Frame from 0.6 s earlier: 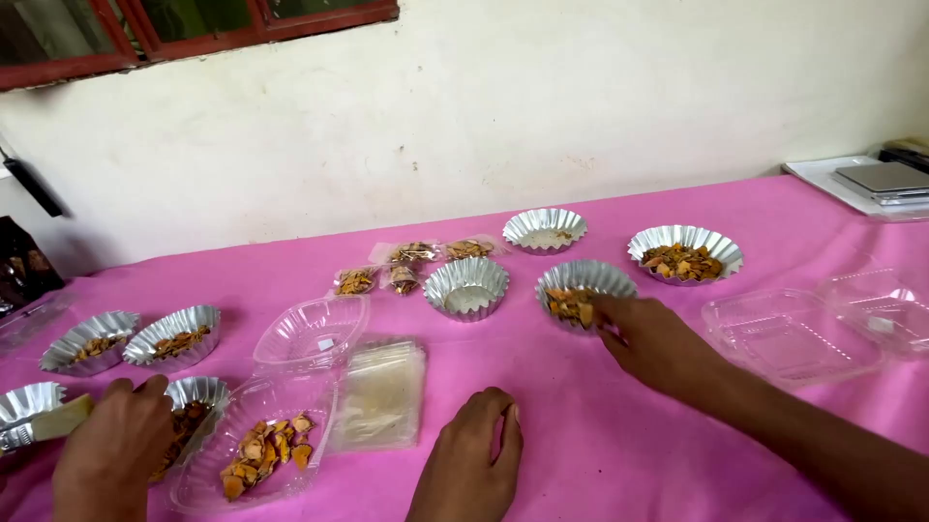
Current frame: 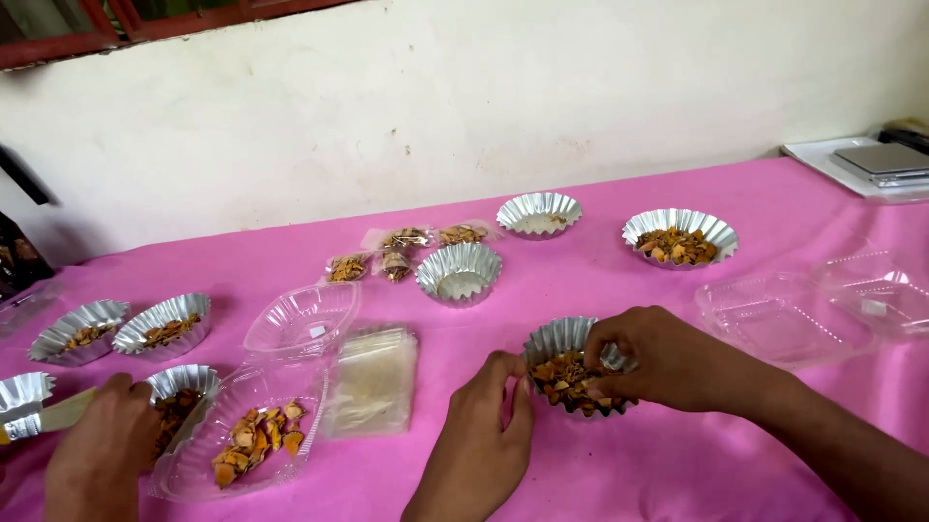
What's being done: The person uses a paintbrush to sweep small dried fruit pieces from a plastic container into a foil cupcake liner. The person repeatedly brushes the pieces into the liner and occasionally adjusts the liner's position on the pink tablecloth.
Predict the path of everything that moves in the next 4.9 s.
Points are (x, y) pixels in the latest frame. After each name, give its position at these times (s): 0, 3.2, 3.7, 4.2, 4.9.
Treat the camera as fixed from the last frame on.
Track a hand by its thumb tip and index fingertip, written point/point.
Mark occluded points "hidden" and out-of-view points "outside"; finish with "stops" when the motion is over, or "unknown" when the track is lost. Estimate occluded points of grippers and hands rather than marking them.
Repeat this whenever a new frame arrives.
yellow-handled paintbrush: hidden hidden (774, 382) (673, 398) (652, 411)
dried orange slice: hidden (581, 370) (577, 353) (568, 334) (567, 332)
left hand: (526, 384)/(529, 392) (562, 360)/(577, 371) (562, 341)/(536, 380) (558, 328)/(529, 369) (553, 329)/(581, 342)

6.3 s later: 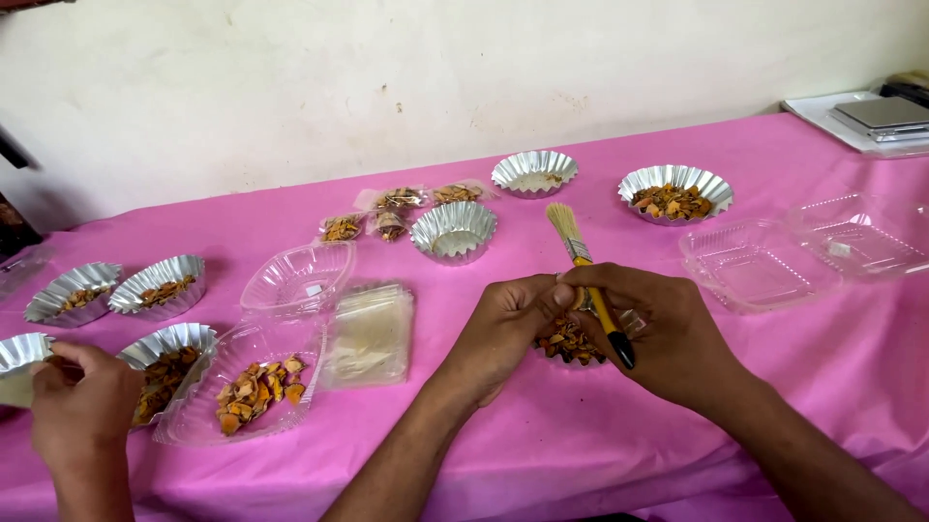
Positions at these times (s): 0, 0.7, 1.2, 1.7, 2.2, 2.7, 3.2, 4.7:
yellow-handled paintbrush: (592, 287) (583, 283) (582, 282) (589, 290) (687, 295) (675, 304) (673, 322) (766, 248)
dried orange slice: (576, 297) (565, 299) (562, 283) (562, 280) (562, 277) (566, 277) (569, 278) hidden
left hand: (570, 288)/(593, 310) (574, 298)/(602, 289) (580, 289)/(608, 260) (577, 299)/(581, 319) (550, 281)/(542, 312) (556, 283)/(553, 311) (555, 287)/(558, 311) (565, 341)/(569, 348)
right hand: (578, 316)/(565, 279) (589, 319)/(562, 283) (582, 304)/(564, 276) (583, 310)/(570, 295) (685, 286)/(666, 271) (669, 298)/(654, 282) (665, 313)/(643, 301) (737, 269)/(717, 256)

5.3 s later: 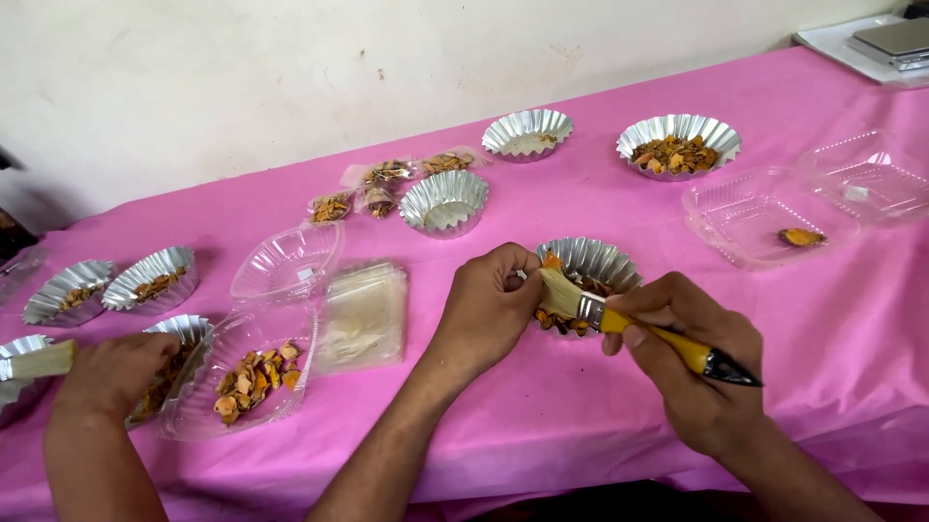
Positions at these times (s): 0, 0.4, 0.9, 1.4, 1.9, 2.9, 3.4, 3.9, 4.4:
yellow-handled paintbrush: (646, 331) (652, 308) (660, 311) (655, 314) (688, 306) (665, 290) (658, 304) (652, 324) (663, 336)
left hand: (538, 278)/(547, 289) (541, 272)/(543, 289) (541, 277)/(547, 291) (541, 278)/(546, 295) (538, 281)/(542, 297) (536, 266)/(530, 282) (532, 275)/(527, 289) (533, 275)/(532, 291) (534, 286)/(530, 302)
right hand: (630, 326)/(618, 313) (638, 309)/(626, 290) (652, 310)/(640, 282) (649, 314)/(635, 287) (686, 286)/(657, 277) (643, 299)/(616, 253) (648, 307)/(617, 281) (641, 318)/(615, 295) (651, 332)/(623, 311)

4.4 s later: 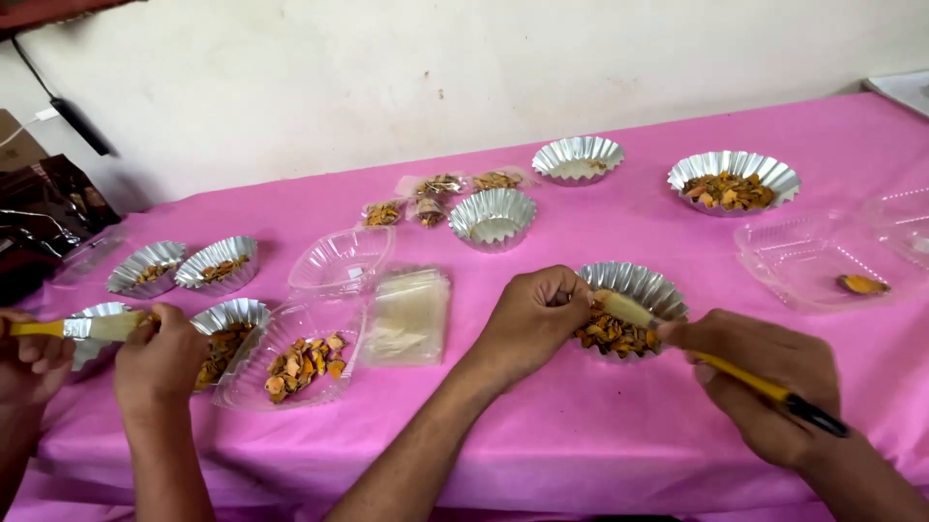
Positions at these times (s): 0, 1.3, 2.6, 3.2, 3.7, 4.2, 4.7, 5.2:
yellow-handled paintbrush: (718, 364) (850, 221) (824, 327) (879, 335) (882, 330) (885, 325) (799, 334) (771, 354)
clear square plastic clamshell container: (864, 249) (864, 249) (814, 281) stops
dried orange slice: (599, 297) hidden hidden (794, 329) stops
left hand: (585, 303)/(581, 317) (562, 311)/(557, 304) (632, 361)/(615, 380) (646, 371)/(639, 394) (653, 380)/(658, 390) (612, 314)/(617, 330) (603, 317)/(607, 320) (600, 314)/(605, 317)
right hand: (706, 358)/(678, 335) (800, 282)/(758, 265) (774, 355)/(766, 339) outside/(887, 256) unknown

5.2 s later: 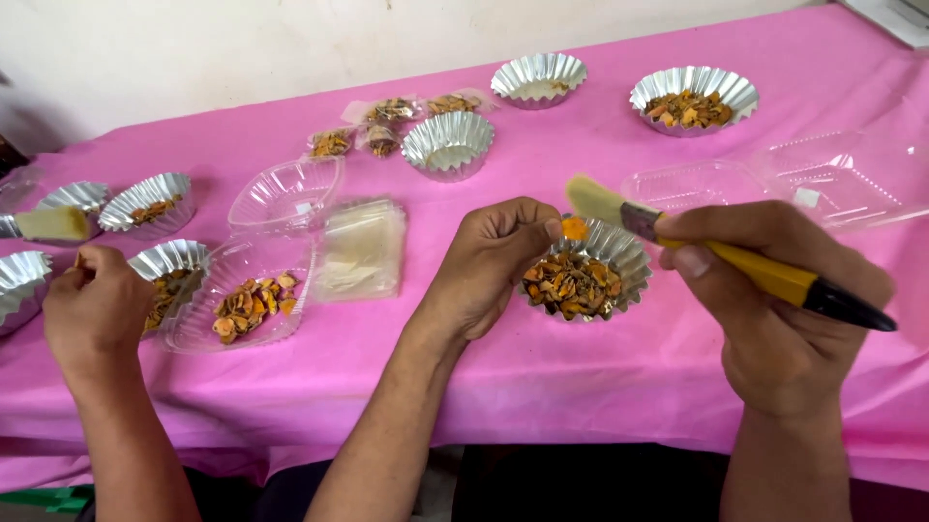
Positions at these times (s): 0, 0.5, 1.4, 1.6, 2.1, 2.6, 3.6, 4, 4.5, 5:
yellow-handled paintbrush: (721, 252) (686, 266) (692, 283) (718, 286) (653, 230) (634, 214) (691, 265) (669, 303) (668, 299) (689, 236)
left hand: (558, 229)/(563, 232) (552, 216)/(559, 231) (556, 225)/(558, 239) (559, 229)/(564, 239) (552, 220)/(555, 233) (554, 228)/(557, 240) (553, 211)/(553, 245) (554, 217)/(560, 248) stops
right hand: (681, 246)/(683, 219) (650, 273)/(642, 262) (654, 279)/(648, 256) (681, 265)/(684, 242) (619, 252)/(597, 220) (585, 254)/(580, 213) (672, 261)/(662, 245) (634, 294)/(625, 280) (639, 294)/(621, 280) (669, 230)/(643, 203)

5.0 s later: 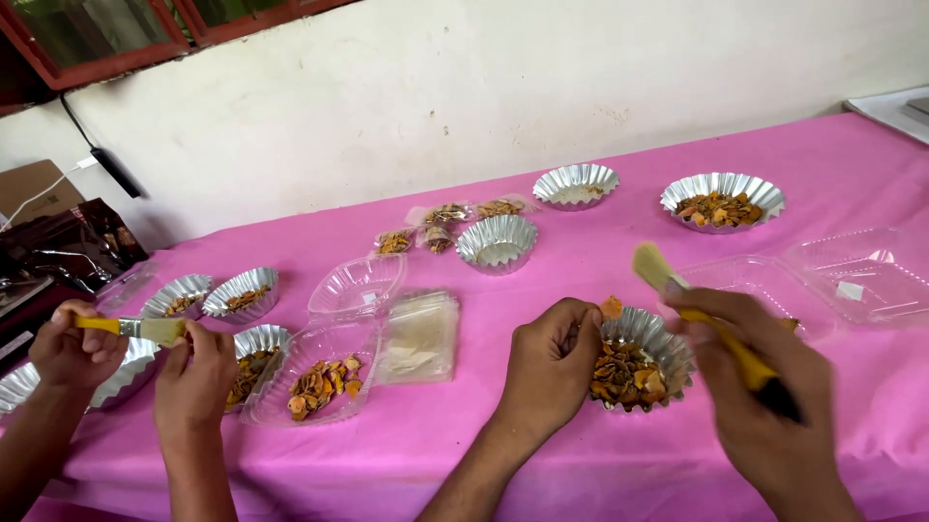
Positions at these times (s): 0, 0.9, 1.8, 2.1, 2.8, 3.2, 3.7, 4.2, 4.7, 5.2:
yellow-handled paintbrush: (716, 332) (863, 282) (786, 330) (781, 337) (773, 387) (736, 401) (773, 407) (751, 388) (766, 402) (684, 308)
dried orange slice: (611, 307) (782, 319) stops
left hand: (597, 316)/(603, 344) (596, 352)/(578, 375) (625, 397)/(631, 410) (626, 375)/(617, 375) (627, 331)/(629, 339) (621, 341)/(628, 341) (625, 338)/(627, 334) (621, 337)/(610, 337) (617, 329)/(611, 330) (614, 341)/(623, 299)
right hand: (698, 326)/(671, 303) (833, 286)/(814, 276) (779, 338)/(756, 327) (770, 337)/(744, 337) (782, 368)/(750, 355) (735, 389)/(704, 379) (790, 386)/(750, 363) (776, 383)/(735, 370) (766, 363)/(733, 372) (651, 324)/(644, 310)

